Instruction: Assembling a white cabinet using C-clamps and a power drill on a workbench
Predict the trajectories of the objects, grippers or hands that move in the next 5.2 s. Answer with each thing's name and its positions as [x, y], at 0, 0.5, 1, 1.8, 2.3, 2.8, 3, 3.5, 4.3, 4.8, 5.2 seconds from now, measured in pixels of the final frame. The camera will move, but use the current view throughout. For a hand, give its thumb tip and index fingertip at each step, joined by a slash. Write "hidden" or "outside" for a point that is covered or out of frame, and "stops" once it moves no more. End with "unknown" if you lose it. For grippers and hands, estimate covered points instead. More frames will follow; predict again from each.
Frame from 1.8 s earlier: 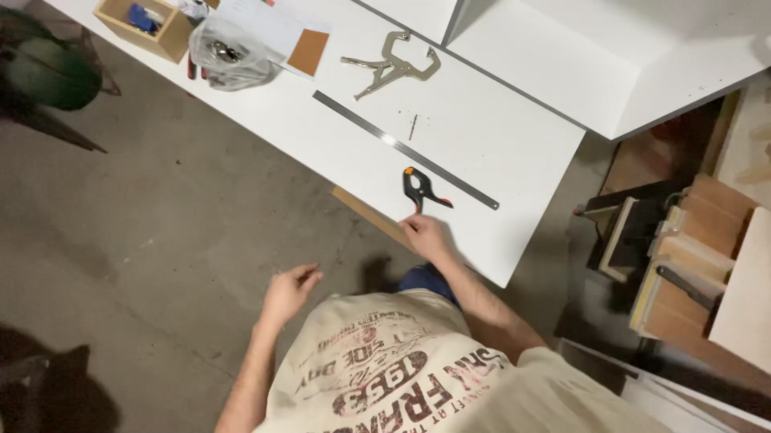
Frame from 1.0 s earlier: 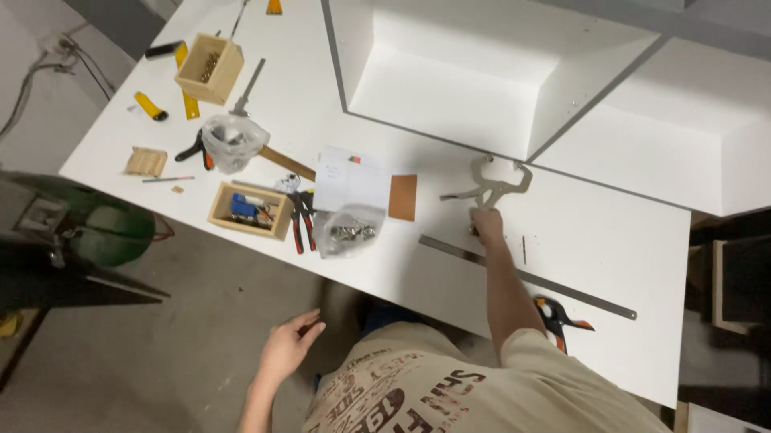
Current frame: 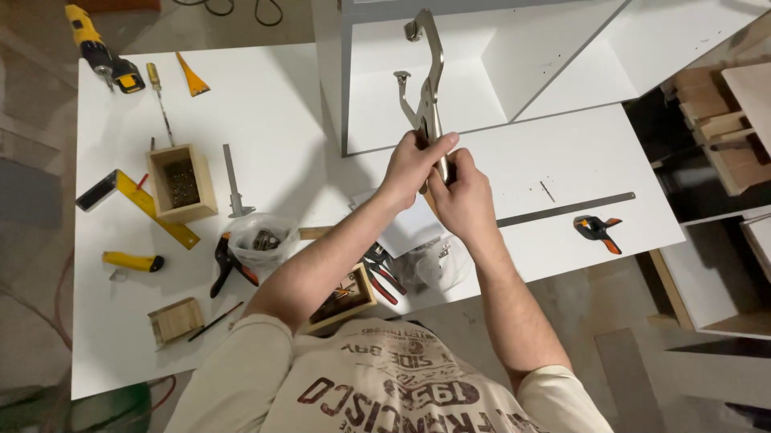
silver locking C-clamp pliers: [428, 102] [409, 61] [401, 55] [406, 60] [399, 60] [408, 57] [417, 54] [419, 49] [424, 46] stops
left hand: [455, 136]/[436, 146] [437, 86]/[424, 103] [424, 74]/[415, 91] [432, 88]/[418, 99] [421, 85]/[411, 94] [416, 76]/[423, 102] [434, 96]/[426, 100] [433, 113]/[396, 76] [437, 105]/[425, 95] stops
right hand: [431, 173]/[444, 171] [418, 130]/[428, 123] [427, 150]/[430, 167] [436, 145]/[428, 167] [411, 155]/[415, 171] [437, 144]/[433, 171] [462, 133]/[452, 166] [465, 136]/[458, 174] [463, 133]/[455, 173] [459, 137]/[462, 162] [470, 129]/[455, 164]

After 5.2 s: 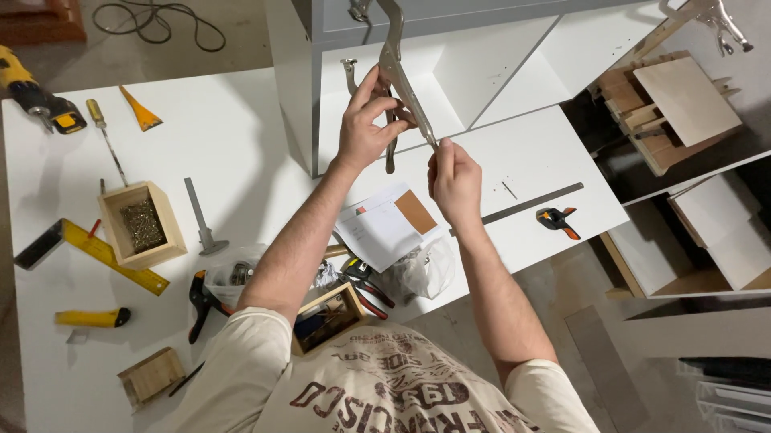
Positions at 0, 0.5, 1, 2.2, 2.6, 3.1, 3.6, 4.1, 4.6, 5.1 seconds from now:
silver locking C-clamp pliers: [390, 65] [384, 70] [389, 67] [457, 151] [449, 192] [429, 207] [433, 212] [433, 223] [422, 217] [426, 210]
left hand: [407, 119]/[398, 109] [398, 126]/[402, 127] [413, 119]/[400, 127] [436, 203]/[420, 202] [457, 252]/[444, 165] [435, 250]/[447, 189] [450, 265]/[442, 206] [431, 261]/[430, 220] [424, 255]/[425, 215] [425, 262]/[430, 192]
right hand: [446, 139]/[437, 173] [433, 145]/[420, 170] [434, 147]/[421, 170] [456, 222]/[463, 205] [433, 245]/[419, 241] [433, 260]/[420, 250] [431, 260]/[423, 267] [508, 272]/[425, 255] [465, 287]/[421, 253] [464, 290]/[426, 247]

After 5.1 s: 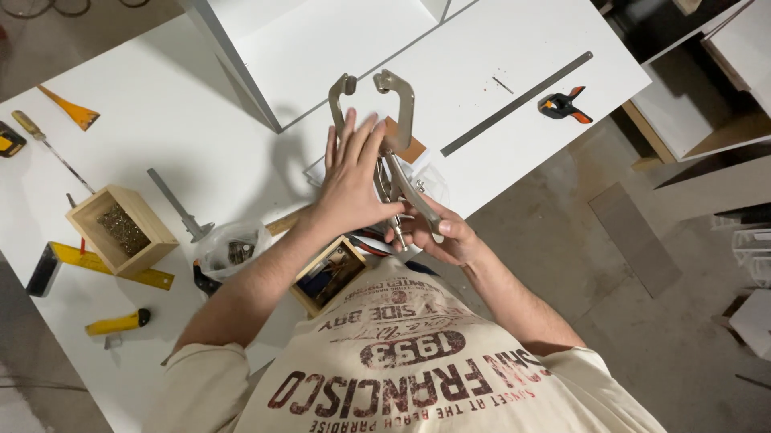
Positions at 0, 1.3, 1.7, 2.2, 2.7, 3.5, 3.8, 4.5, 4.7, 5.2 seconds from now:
silver locking C-clamp pliers: [384, 149] [365, 133] [355, 114] [347, 115] [365, 131] [388, 138] [393, 135] [377, 134] [381, 130] [390, 126]
left hand: [399, 206]/[383, 126] [382, 175]/[368, 117] [373, 157]/[353, 103] [392, 147]/[349, 101] [416, 182]/[369, 112] [395, 190]/[390, 199] [398, 190]/[392, 197] [395, 187]/[389, 199] [398, 184]/[388, 199] [404, 172]/[401, 183]
right hand: [444, 230]/[395, 191] [395, 236]/[402, 229] [413, 200]/[411, 202] [419, 196]/[421, 213] [405, 199]/[388, 198] [409, 197]/[398, 208] [408, 200]/[405, 206] [407, 196]/[417, 192] [408, 198]/[417, 188] [413, 188]/[423, 185]

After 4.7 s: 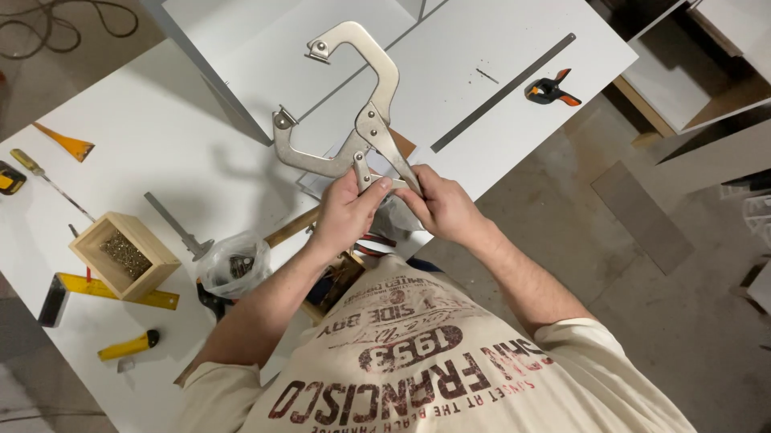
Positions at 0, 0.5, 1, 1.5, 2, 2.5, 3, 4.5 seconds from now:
silver locking C-clamp pliers: [365, 129] [374, 125] [383, 109] [387, 98] [381, 95] [398, 81] [402, 53] [376, 183]
left hand: [386, 180]/[378, 196] [392, 168]/[390, 179] [393, 169]/[389, 179] [398, 163]/[383, 168] [396, 156]/[387, 168] [412, 148]/[396, 156] [404, 126]/[380, 111] [417, 180]/[390, 179]
right hand: [398, 193]/[407, 183] [403, 183]/[414, 180] [411, 167]/[431, 174] [407, 169]/[426, 167] [415, 157]/[425, 153] [420, 142]/[443, 152] [422, 115]/[447, 133] [456, 154]/[461, 152]

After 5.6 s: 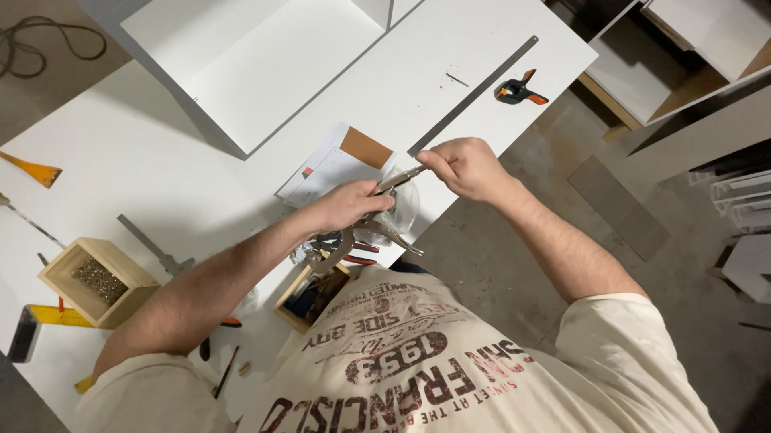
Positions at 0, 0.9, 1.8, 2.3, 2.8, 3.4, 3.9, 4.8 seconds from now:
silver locking C-clamp pliers: [353, 214] [350, 214] [350, 202] [367, 150] [268, 51] [229, 21] [207, 16] [207, 8]
left hand: [397, 207]/[376, 215] [393, 202]/[372, 208] [392, 209]/[371, 201] [383, 200]/[398, 165] [267, 91]/[263, 76] [239, 60]/[231, 47] [252, 22]/[265, 59] [257, 18]/[255, 52]
right hand: [420, 153]/[445, 175] [414, 161]/[434, 170] [412, 172]/[427, 192] [384, 218]/[368, 205] [303, 124]/[291, 109] [266, 94]/[260, 82] [252, 53]/[267, 69] [302, 86]/[314, 108]

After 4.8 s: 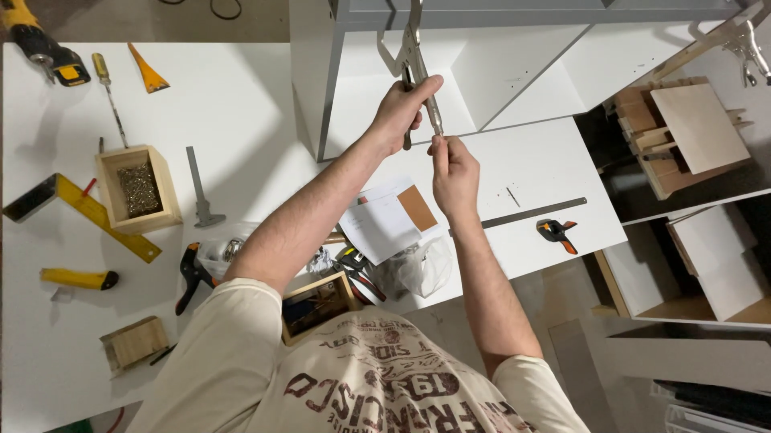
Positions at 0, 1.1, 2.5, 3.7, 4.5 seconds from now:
left hand: [439, 80]/[419, 99] [437, 78]/[418, 96] [441, 97]/[423, 108] [446, 90]/[426, 106] [442, 88]/[427, 97]
right hand: [438, 140]/[433, 159] [432, 145]/[442, 162] [444, 136]/[430, 163] [457, 131]/[431, 162] [444, 138]/[439, 155]

